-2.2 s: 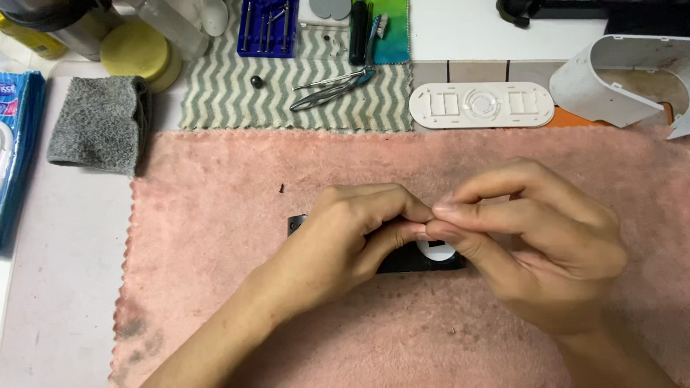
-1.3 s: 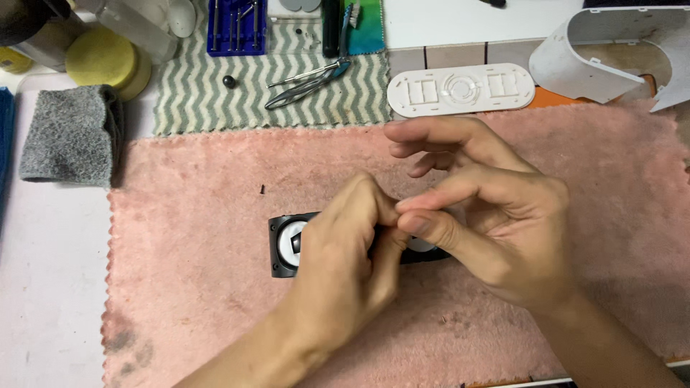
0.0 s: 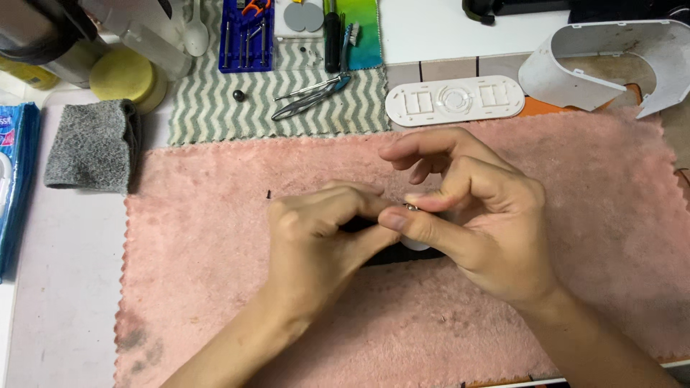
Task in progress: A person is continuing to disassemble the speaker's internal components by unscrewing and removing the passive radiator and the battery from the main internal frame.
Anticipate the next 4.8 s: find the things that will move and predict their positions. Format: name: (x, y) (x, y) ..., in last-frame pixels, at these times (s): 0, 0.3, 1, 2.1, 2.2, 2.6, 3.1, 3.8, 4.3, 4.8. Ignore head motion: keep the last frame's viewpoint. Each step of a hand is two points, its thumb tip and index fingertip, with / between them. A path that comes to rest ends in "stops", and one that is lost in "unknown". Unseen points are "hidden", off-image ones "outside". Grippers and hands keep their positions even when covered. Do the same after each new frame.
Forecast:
black speaker internal frame: (361, 240) (361, 240) (361, 240) (361, 240) (361, 240) (361, 240) (364, 234) (360, 248) (356, 250) (347, 242)
small silver precision screwdriver: (411, 207) (406, 211) hidden (414, 213) (416, 212) (413, 218) (448, 191) (512, 194) (475, 201) (439, 202)
left hand: (411, 223)/(386, 230) (403, 227)/(407, 230) (398, 232)/(424, 215) (416, 232)/(419, 201) (407, 238)/(406, 247) (421, 276)/(389, 198) (390, 281)/(374, 214) (386, 284)/(360, 230) (384, 286)/(361, 232) (372, 281)/(359, 218)
right hand: (387, 220)/(427, 227) (387, 229)/(415, 226) (399, 215)/(423, 220) (396, 224)/(416, 217) (396, 223)/(418, 213) (385, 230)/(408, 208) (445, 197)/(442, 175) (473, 217)/(498, 185) (443, 228)/(470, 198) (413, 225)/(436, 201)

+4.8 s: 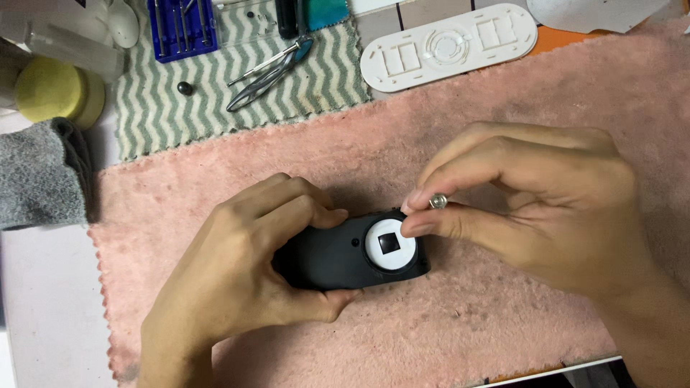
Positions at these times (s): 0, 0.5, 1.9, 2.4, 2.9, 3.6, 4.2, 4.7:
small silver precision screwdriver: (427, 206) (409, 212) hidden hidden hidden hidden hidden (434, 211)
left hand: (359, 302)/(336, 229) (375, 224)/(374, 210) (408, 215)/(403, 241) (425, 214)/(408, 235) (439, 222)/(448, 217) (424, 214)/(419, 222) (448, 240)/(457, 237) (423, 218)/(425, 226)
right hand: (397, 238)/(421, 207) (397, 228)/(424, 200) (409, 234)/(448, 235) (407, 246)/(432, 244) (430, 239)/(475, 248) (418, 236)/(471, 242) (425, 255)/(455, 243) (419, 243)/(472, 234)

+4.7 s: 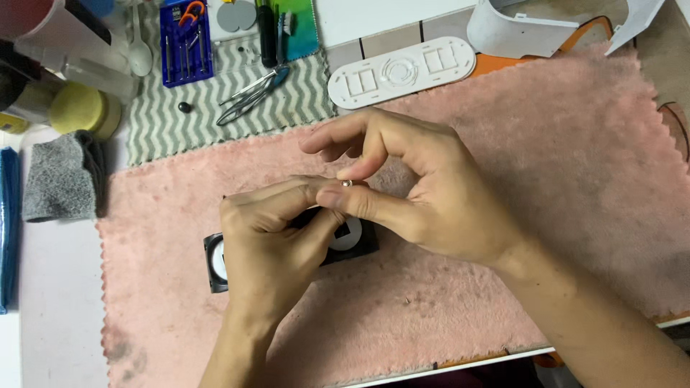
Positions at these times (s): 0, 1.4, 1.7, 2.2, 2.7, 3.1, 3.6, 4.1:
black speaker internal frame: (291, 244) (290, 240) (284, 246) (273, 255) (265, 256) stops
left hand: (350, 197)/(351, 204) (349, 284)/(315, 208) (350, 283)/(312, 213) (343, 285)/(301, 220) (337, 286)/(297, 222) stops
right hand: (325, 203)/(361, 195) (338, 200)/(331, 186) (343, 183)/(329, 163) (363, 197)/(373, 203) (357, 208)/(410, 206) (377, 201)/(395, 215) (367, 202)/(392, 225) (385, 204)/(332, 222)

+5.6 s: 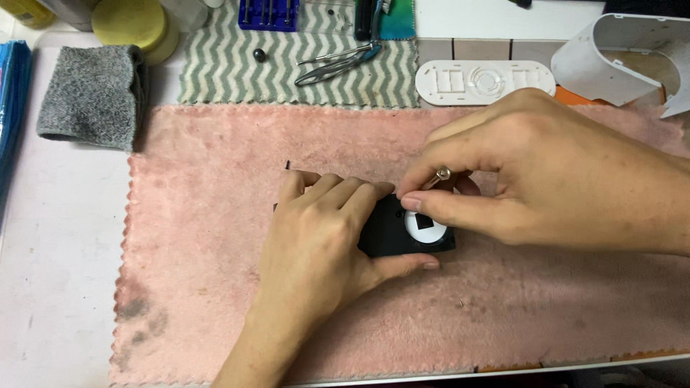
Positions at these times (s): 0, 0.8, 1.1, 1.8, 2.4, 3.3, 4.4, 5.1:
small silver precision screwdriver: (431, 181) hidden hidden (480, 184) (470, 188) (474, 225) hidden (506, 226)
left hand: (439, 270)/(383, 210) (438, 269)/(385, 205) (440, 265)/(375, 220) (439, 267)/(391, 198) (444, 264)/(394, 199) (442, 264)/(393, 198) (444, 264)/(391, 199) (488, 254)/(482, 244)
right hand: (409, 213)/(396, 209) (422, 228)/(406, 226) (406, 238)/(407, 218) (490, 189)/(461, 184) (477, 200)/(483, 193) (486, 231)/(452, 225) (488, 257)/(446, 250) (482, 247)/(520, 201)

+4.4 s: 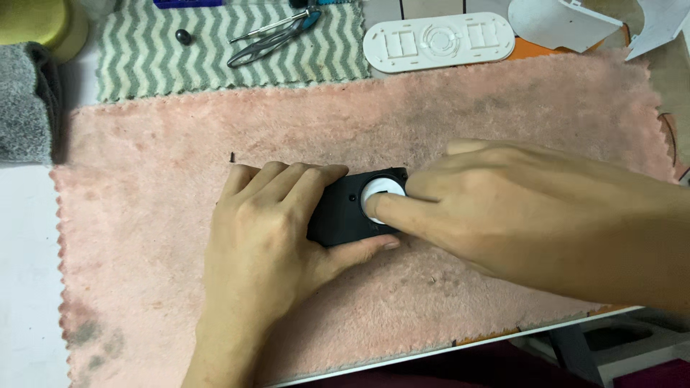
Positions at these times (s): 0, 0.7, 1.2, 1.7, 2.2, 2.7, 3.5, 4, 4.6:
black speaker internal frame: (318, 213) (324, 216) (324, 216) (324, 216) (319, 233) (318, 234) (320, 224) (317, 226) (319, 231)
left hand: (399, 249)/(338, 187) (440, 236)/(434, 225) (467, 242)/(456, 236) (457, 224)/(429, 240) (455, 220)/(429, 249) (468, 222)/(434, 237) (442, 218)/(458, 209) (429, 215)/(445, 200) (441, 212)/(436, 230)
right hand: (451, 233)/(408, 231) (435, 227)/(468, 173) (461, 200)/(462, 190) (463, 200)/(475, 204) (457, 196)/(469, 203) (457, 180)/(468, 184) (456, 216)/(461, 206) (460, 230)/(429, 215) (440, 214)/(465, 212)

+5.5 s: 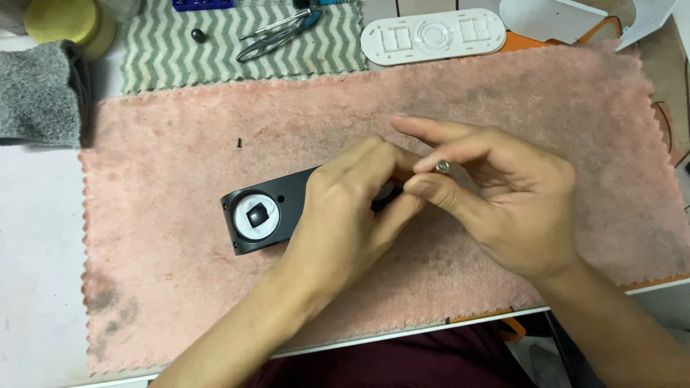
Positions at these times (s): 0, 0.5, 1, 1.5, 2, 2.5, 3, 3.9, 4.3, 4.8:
small silver precision screwdriver: (437, 170) (426, 174) (431, 173) (422, 164) (433, 164) (442, 172) (412, 174) (425, 168) (425, 156) (424, 153)
left hand: (430, 187)/(414, 189) (422, 185)/(390, 197) (420, 178)/(404, 199) (423, 183)/(399, 190) (434, 186)/(421, 179) (444, 193)/(412, 197) (361, 240)/(328, 165) (359, 233)/(325, 164) (358, 229)/(322, 185) (431, 276)/(422, 277)
right hand: (413, 186)/(421, 170) (407, 186)/(412, 179) (430, 180)/(408, 195) (401, 169)/(433, 162) (417, 176)/(430, 161) (429, 178)/(425, 162) (402, 186)/(417, 166) (410, 184)/(427, 141) (417, 165)/(412, 119) (434, 157)/(418, 107)

